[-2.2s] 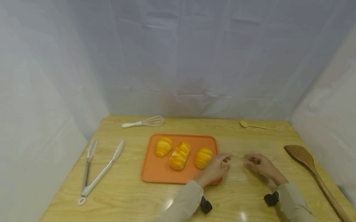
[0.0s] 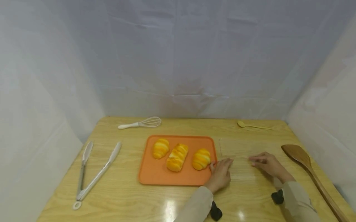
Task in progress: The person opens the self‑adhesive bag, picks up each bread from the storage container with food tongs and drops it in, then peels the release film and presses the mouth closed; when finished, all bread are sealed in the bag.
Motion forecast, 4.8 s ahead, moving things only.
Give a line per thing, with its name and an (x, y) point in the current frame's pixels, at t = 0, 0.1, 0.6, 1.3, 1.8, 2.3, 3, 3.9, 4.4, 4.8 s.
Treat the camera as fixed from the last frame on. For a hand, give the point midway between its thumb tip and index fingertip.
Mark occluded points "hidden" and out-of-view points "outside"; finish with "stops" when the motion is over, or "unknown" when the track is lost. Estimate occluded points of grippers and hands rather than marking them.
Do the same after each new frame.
right hand: (243, 159) (243, 159) (243, 160) (243, 160) (243, 159) (244, 160) (245, 161) (245, 160) (254, 155) (248, 156)

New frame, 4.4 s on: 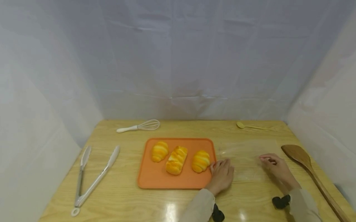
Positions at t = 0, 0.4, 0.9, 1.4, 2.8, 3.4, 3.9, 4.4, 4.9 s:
left hand: (226, 162) (226, 163) (225, 162) (224, 163) (227, 163) (227, 161) (224, 162) (145, 168) (95, 170)

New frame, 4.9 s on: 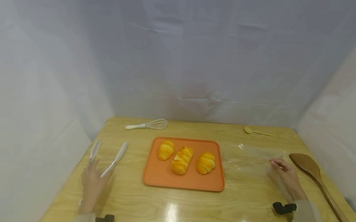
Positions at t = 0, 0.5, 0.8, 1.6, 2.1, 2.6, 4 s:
white-tipped metal tongs: (100, 170) (100, 169) (100, 169) (112, 169) (136, 168) (138, 167) (137, 163)
left hand: (103, 163) (99, 167) (98, 169) (108, 168) (128, 169) (133, 168) (130, 165)

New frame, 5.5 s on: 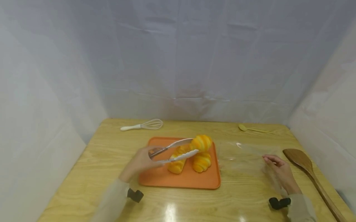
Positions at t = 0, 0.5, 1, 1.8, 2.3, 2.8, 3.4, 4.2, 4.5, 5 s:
white-tipped metal tongs: hidden hidden (198, 153) (218, 156) (221, 154) (219, 157) (227, 156) (232, 155) (232, 157) (234, 154)
small striped croissant: hidden hidden (228, 155) (249, 161) (252, 156) (247, 163) (256, 161) (257, 159) (256, 162) (259, 159)

